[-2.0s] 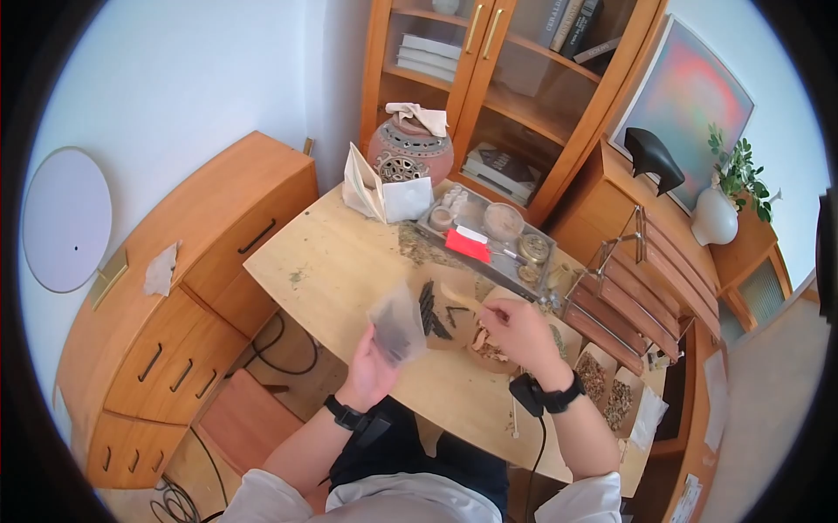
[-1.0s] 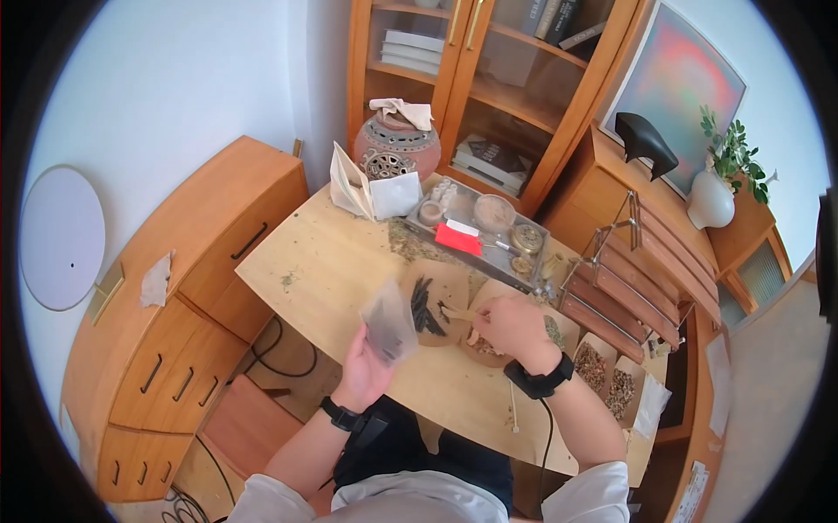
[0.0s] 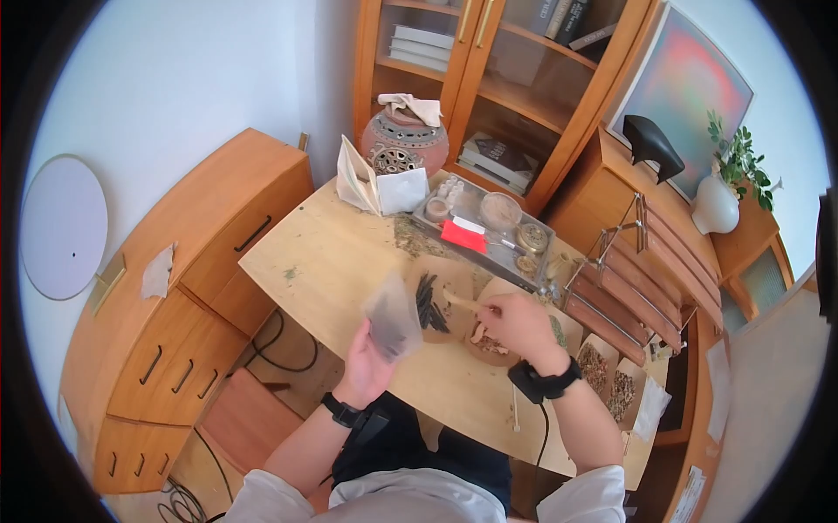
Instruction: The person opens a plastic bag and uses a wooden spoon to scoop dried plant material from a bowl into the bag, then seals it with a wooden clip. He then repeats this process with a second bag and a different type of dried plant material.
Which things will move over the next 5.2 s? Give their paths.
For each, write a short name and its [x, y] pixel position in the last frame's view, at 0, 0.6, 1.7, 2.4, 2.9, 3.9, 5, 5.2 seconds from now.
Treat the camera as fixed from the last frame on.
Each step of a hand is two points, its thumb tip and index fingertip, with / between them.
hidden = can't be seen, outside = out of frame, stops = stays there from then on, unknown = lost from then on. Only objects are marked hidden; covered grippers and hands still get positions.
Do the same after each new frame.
wooden tongs: [465, 303] [443, 313] [461, 316] [443, 313] [448, 315] [443, 314] [450, 301] [435, 296]
right hand: [485, 313]/[491, 313] [474, 327]/[473, 323] [486, 326]/[487, 328] [472, 329]/[470, 326] [480, 331]/[479, 327] [460, 324]/[465, 327] [468, 307]/[471, 312] [451, 303]/[457, 312]

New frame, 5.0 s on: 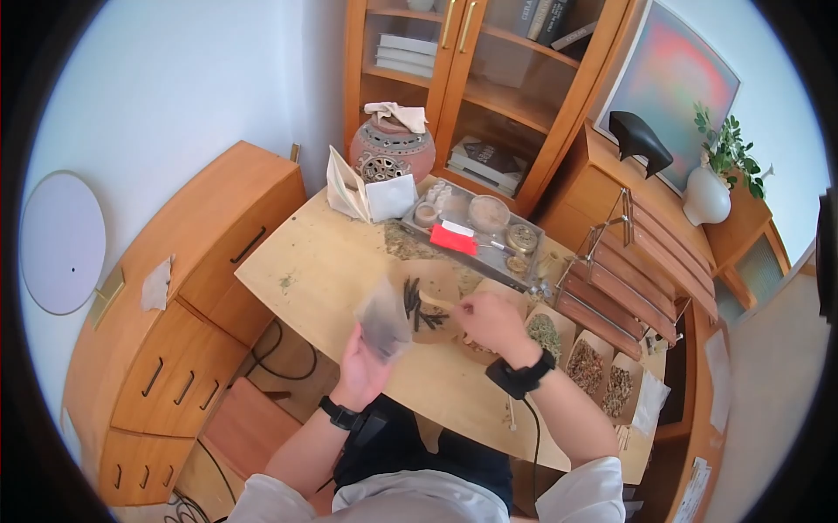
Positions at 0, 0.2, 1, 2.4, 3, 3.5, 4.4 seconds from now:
wooden tongs: [440, 303] [425, 298] [437, 292] [428, 309] [421, 309] [446, 300] [454, 317]
left hand: [361, 323]/[382, 306] [360, 323]/[381, 306] [361, 322]/[384, 306] [360, 323]/[380, 308] [358, 322]/[378, 305] [344, 317]/[363, 296] [360, 317]/[379, 300]
right hand: [457, 308]/[461, 313] [441, 305]/[448, 313] [454, 296]/[461, 304] [444, 318]/[453, 322] [435, 313]/[449, 319] [467, 303]/[469, 308] [474, 321]/[483, 327]

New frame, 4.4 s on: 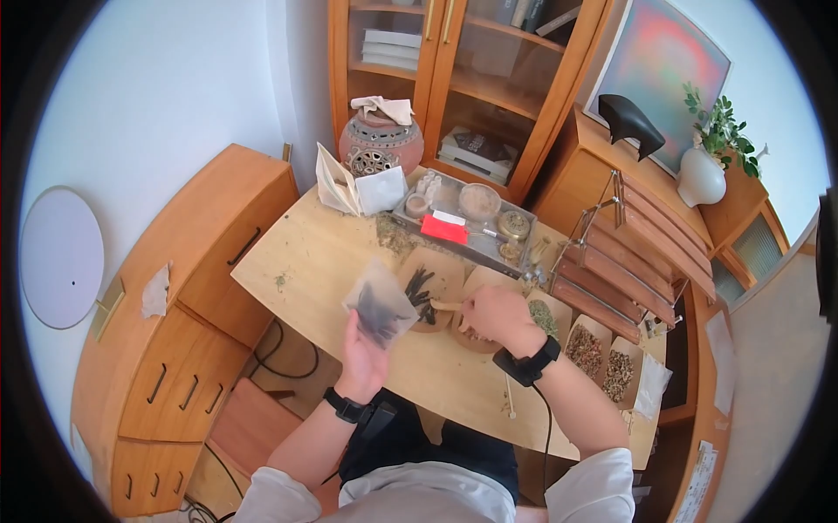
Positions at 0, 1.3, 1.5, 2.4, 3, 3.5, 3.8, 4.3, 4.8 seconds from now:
wooden tongs: [448, 306] [419, 306] [418, 309] [421, 304] [421, 295] [422, 284] [408, 310] [440, 288] [429, 287]
right hand: [467, 309]/[477, 315] [448, 314]/[449, 314] [443, 318]/[444, 316] [444, 307]/[448, 307] [444, 295]/[449, 295] [454, 290]/[452, 291] [435, 311]/[435, 313] [466, 293]/[466, 287] [454, 283]/[456, 286]

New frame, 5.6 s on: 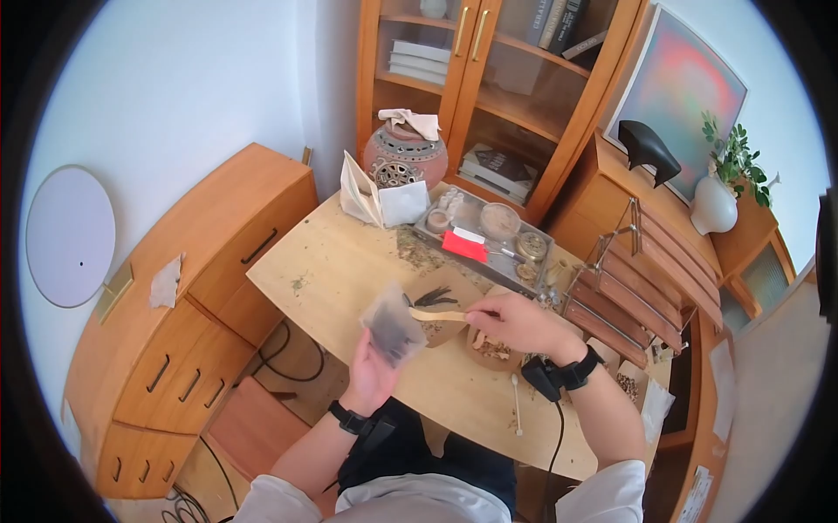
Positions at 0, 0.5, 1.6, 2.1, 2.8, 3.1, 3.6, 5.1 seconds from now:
wooden tongs: [440, 315] [467, 297] [449, 317] [441, 328] [432, 318] [437, 318] [447, 294] [433, 298]
right hand: [472, 319]/[470, 319] [493, 303]/[495, 296] [479, 319]/[478, 326] [470, 334]/[472, 334] [460, 322]/[462, 322] [468, 314]/[466, 314] [481, 300]/[478, 295] [462, 282]/[461, 284]

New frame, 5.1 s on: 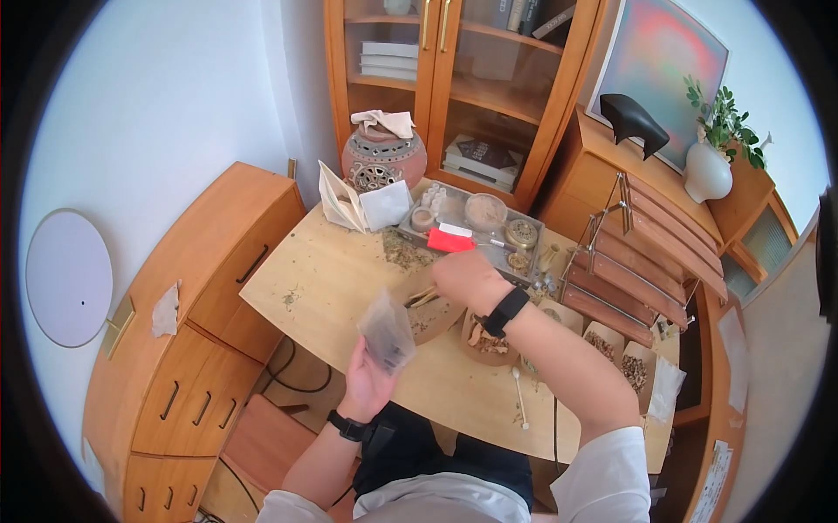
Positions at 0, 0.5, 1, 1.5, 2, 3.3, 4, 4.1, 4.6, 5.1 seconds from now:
translucent plastic bag: [386, 332] [386, 332] [382, 332] [384, 332] [386, 332] [386, 330] [392, 342] [409, 351] [375, 324] [412, 326]
wooden tongs: [422, 299] [420, 304] [445, 276] [418, 319] [423, 312] [432, 308] [508, 326] [537, 339] [548, 384] [469, 311]
left hand: [362, 334]/[383, 319] [361, 333]/[382, 319] [358, 336]/[377, 317] [359, 335]/[382, 315] [361, 336]/[383, 317] [362, 336]/[382, 316] [372, 351]/[390, 325] [389, 364]/[404, 334] [362, 326]/[372, 309] [396, 331]/[411, 316]
right hand: [448, 280]/[449, 281] [439, 285]/[440, 286] [475, 280]/[477, 279] [449, 326]/[452, 320] [458, 319]/[457, 313] [467, 312]/[467, 312] [533, 347]/[529, 341] [557, 361]/[553, 355] [564, 406]/[561, 397] [479, 324]/[482, 310]

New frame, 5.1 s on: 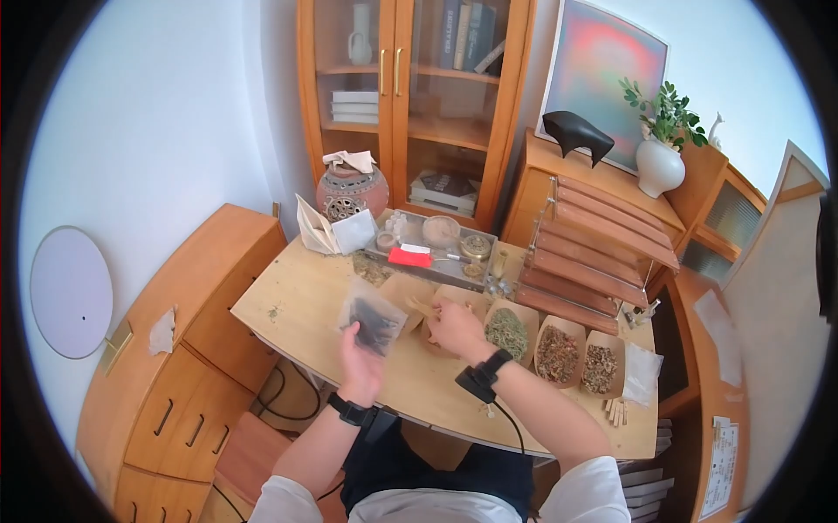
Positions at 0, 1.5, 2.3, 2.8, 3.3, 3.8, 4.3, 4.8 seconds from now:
translucent plastic bag: [372, 319] [456, 371] [449, 381] [460, 387] [473, 390] [467, 383] stops
left hand: [358, 322]/[371, 312] [428, 370]/[428, 362] [440, 381]/[441, 372] [450, 378]/[451, 375] [447, 380]/[457, 378] [452, 373]/[440, 359] [453, 379]/[442, 364] [445, 380]/[448, 372]
right hand: [432, 318]/[435, 308] [486, 371]/[482, 367] [481, 375]/[479, 371] [486, 374]/[485, 370] [495, 375]/[483, 369] [493, 374]/[485, 366] [487, 383]/[488, 374] [489, 381]/[494, 377]

